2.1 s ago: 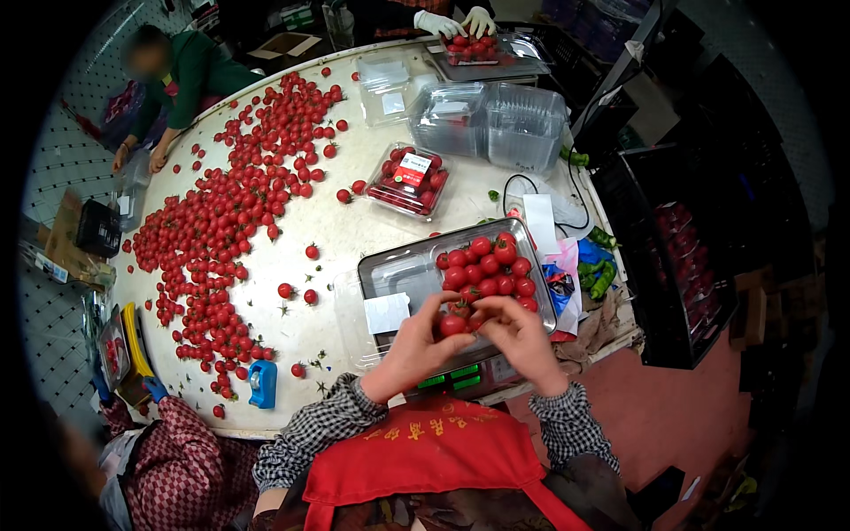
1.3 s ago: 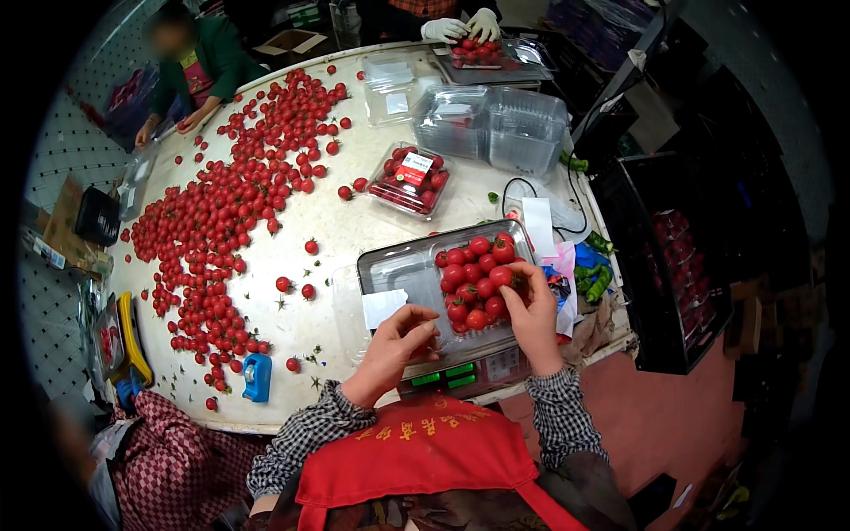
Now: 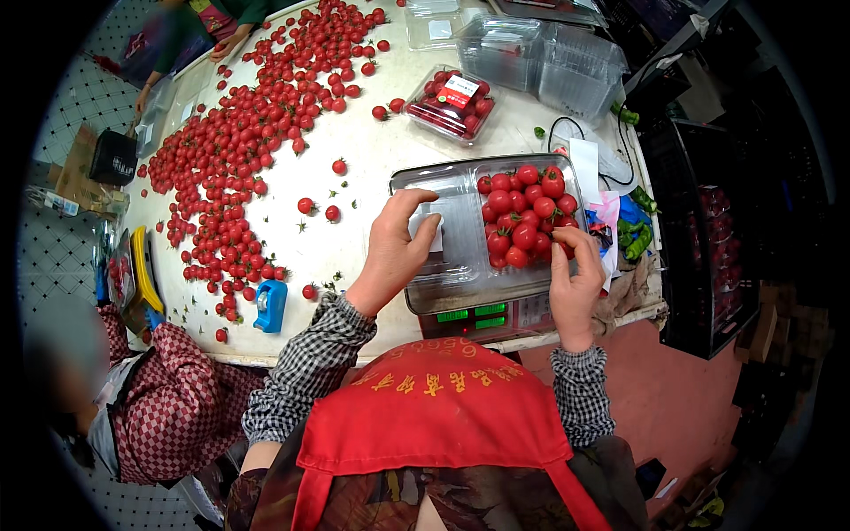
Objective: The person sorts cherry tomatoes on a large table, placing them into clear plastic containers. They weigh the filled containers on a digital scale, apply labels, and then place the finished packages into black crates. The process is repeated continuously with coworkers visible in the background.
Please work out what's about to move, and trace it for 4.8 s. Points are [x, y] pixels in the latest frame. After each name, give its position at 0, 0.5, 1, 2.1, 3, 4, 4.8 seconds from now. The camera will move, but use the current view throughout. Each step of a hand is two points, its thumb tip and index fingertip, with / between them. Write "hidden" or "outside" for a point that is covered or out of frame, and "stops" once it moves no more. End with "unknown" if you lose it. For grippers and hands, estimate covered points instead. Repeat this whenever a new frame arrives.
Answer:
red cherry tomato: [305, 206] [305, 206] [305, 206] [302, 206] hidden [423, 275] [492, 267]
red cherry tomato: hidden hidden hidden hidden [296, 140] [459, 257] [514, 278]
left hand: [433, 217]/[433, 196] [423, 223]/[424, 204] [312, 263]/[311, 256] [292, 207]/[302, 192] [307, 149]/[294, 149] [434, 249]/[445, 248] [499, 286]/[501, 250]
right hand: [557, 246]/[559, 236] [558, 251]/[560, 241] [515, 213]/[515, 194] [495, 193]/[492, 188] [507, 191]/[504, 188] [462, 270]/[466, 246] [508, 283]/[506, 261]

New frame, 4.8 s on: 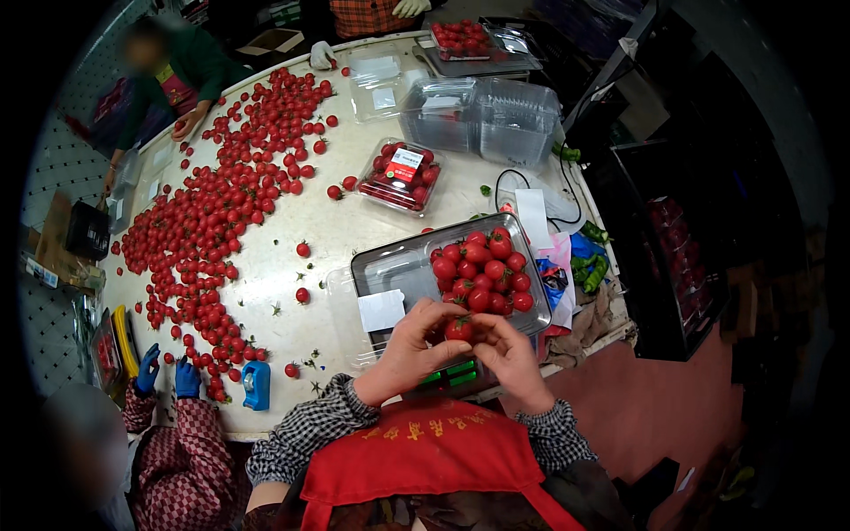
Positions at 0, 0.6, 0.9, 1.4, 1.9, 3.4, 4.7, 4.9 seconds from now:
red cherry tomato: [458, 331] [477, 317] hidden hidden hidden hidden hidden hidden
red cherry tomato: [479, 336] [510, 308] [512, 287] hidden hidden hidden hidden hidden
left hand: [466, 346]/[463, 315] [482, 332]/[480, 299] [479, 322]/[492, 298] [478, 350]/[496, 331] [480, 364]/[498, 342] [432, 281]/[434, 255] [332, 315]/[345, 309] [326, 312]/[348, 305]
right hand: [474, 342]/[470, 322] [512, 320]/[517, 297] [518, 300]/[523, 283] [517, 263]/[522, 246] [510, 253]/[507, 234] [504, 303]/[506, 296] [543, 280]/[537, 269] [538, 282]/[533, 272]

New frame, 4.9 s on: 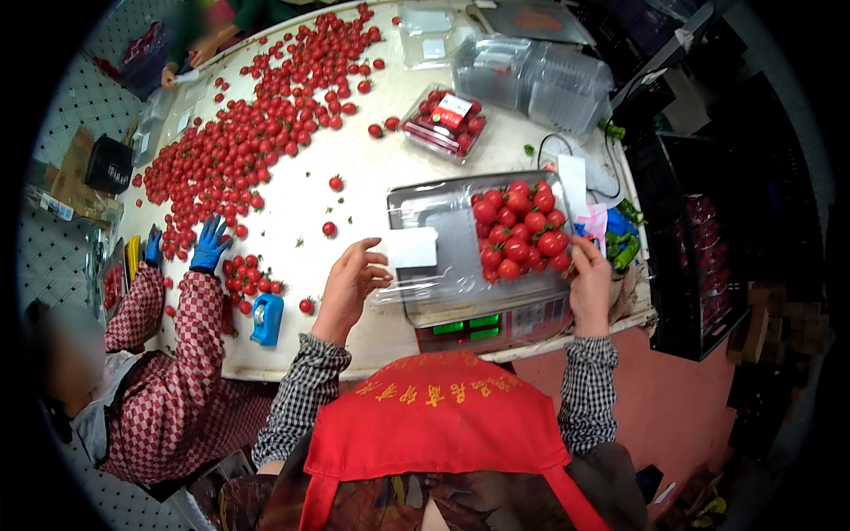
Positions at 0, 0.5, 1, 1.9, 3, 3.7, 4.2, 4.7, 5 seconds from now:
clear clamshell box of cherry tomatoes: [519, 232] [501, 233] [488, 236] [492, 235] [489, 239] [476, 240] stops
left hand: [354, 244]/[376, 242] [344, 242]/[356, 215] [328, 253]/[334, 221] [429, 289]/[403, 254] [495, 301]/[468, 221] [519, 293]/[530, 219] stops
right hand: [574, 248]/[569, 237] [551, 256]/[549, 242] [538, 259]/[535, 242] [534, 186]/[522, 181] [523, 191]/[512, 188] [516, 184]/[505, 181] [509, 179]/[499, 170] [537, 269]/[531, 237] [537, 271]/[531, 237]

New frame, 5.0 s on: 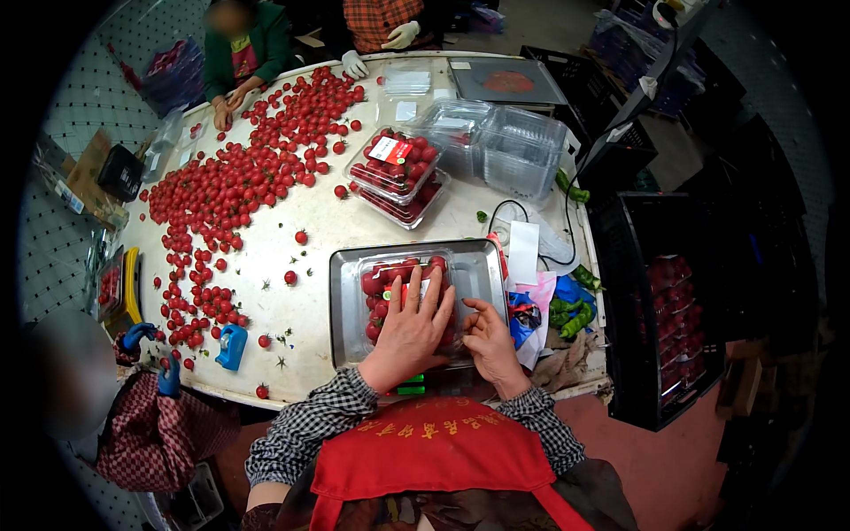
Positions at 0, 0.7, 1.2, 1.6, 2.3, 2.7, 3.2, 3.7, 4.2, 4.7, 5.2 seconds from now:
left hand: [444, 357]/[451, 289] [447, 359]/[453, 290] [250, 366]/[222, 350] [260, 374]/[242, 367] [264, 366]/[248, 365] [260, 366]/[245, 363] [261, 360]/[268, 359] [262, 359]/[265, 359] [437, 375]/[413, 308] [484, 344]/[451, 293] [458, 312]/[428, 268]
right hand: [463, 337]/[463, 304] [460, 248]/[456, 233] [331, 346]/[324, 345] [276, 373]/[275, 371] [253, 352]/[257, 352] [272, 370]/[275, 372] [304, 394]/[308, 394] [295, 397]/[298, 394] [495, 340]/[495, 340] [511, 294]/[515, 293] [501, 293]/[506, 289]

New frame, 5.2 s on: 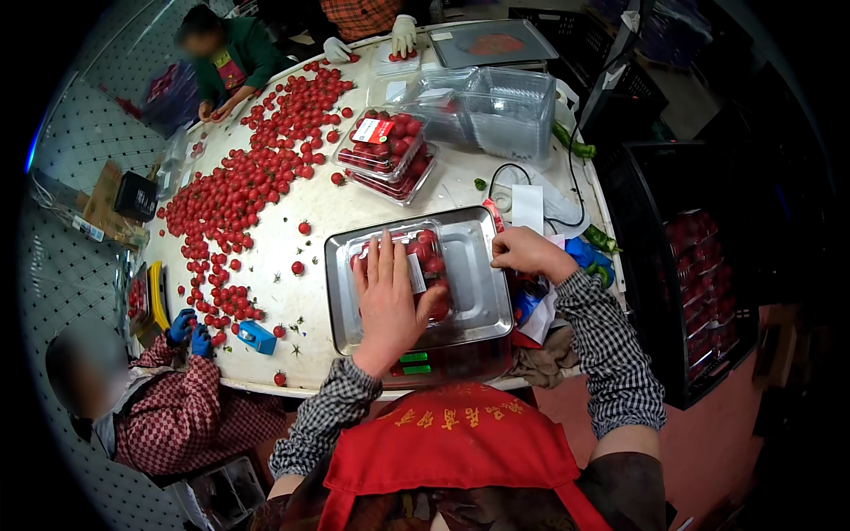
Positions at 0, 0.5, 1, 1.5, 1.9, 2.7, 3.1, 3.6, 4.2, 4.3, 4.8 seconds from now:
clear clamshell box of cherry tomatoes: [401, 276] [401, 281] [387, 287] [395, 290] [407, 290] [698, 204] [690, 202] [680, 206] [678, 211] [677, 213] [669, 218]
left hand: [437, 289]/[398, 244] [423, 219]/[406, 227] [388, 226]/[381, 231] [383, 228]/[378, 230] [381, 237]/[376, 215] [350, 252]/[349, 245] [346, 254]/[344, 256] [351, 260]/[348, 261] [365, 250]/[362, 251] [365, 251]/[362, 252] [353, 272]/[352, 271]
right hand: [494, 266]/[501, 261] [487, 268]/[493, 260] [411, 287]/[405, 279] [410, 269]/[424, 237] [417, 287]/[448, 239] [711, 196]/[733, 205] [696, 186]/[727, 201] [685, 190]/[711, 183] [640, 211]/[643, 207] [639, 212]/[642, 208] [653, 227]/[659, 220]

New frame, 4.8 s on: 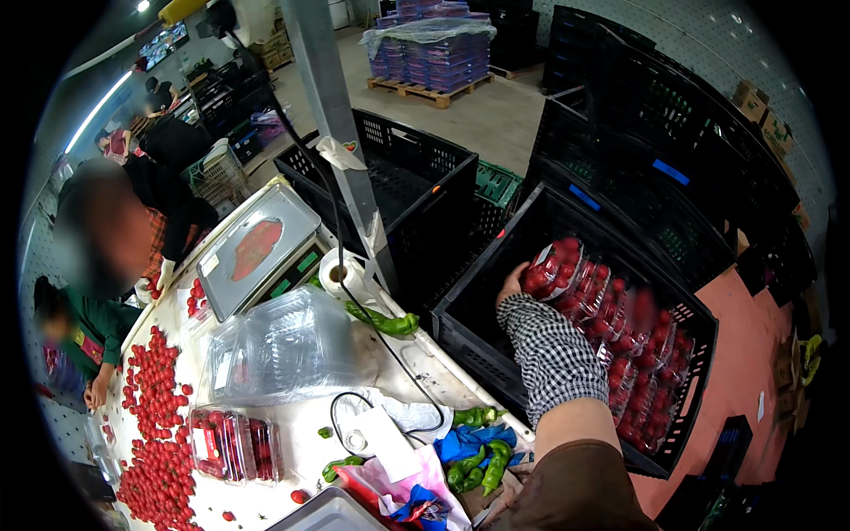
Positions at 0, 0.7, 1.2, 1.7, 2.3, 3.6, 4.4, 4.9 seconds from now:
clear clamshell box of cherry tomatoes: [220, 443] [220, 443] [220, 443] [220, 443] [235, 419] outside stops
right hand: [541, 294]/[543, 280] [526, 318]/[524, 311] [492, 384]/[488, 375] [259, 441]/[271, 431] [242, 387]/[247, 378] outside outside outside

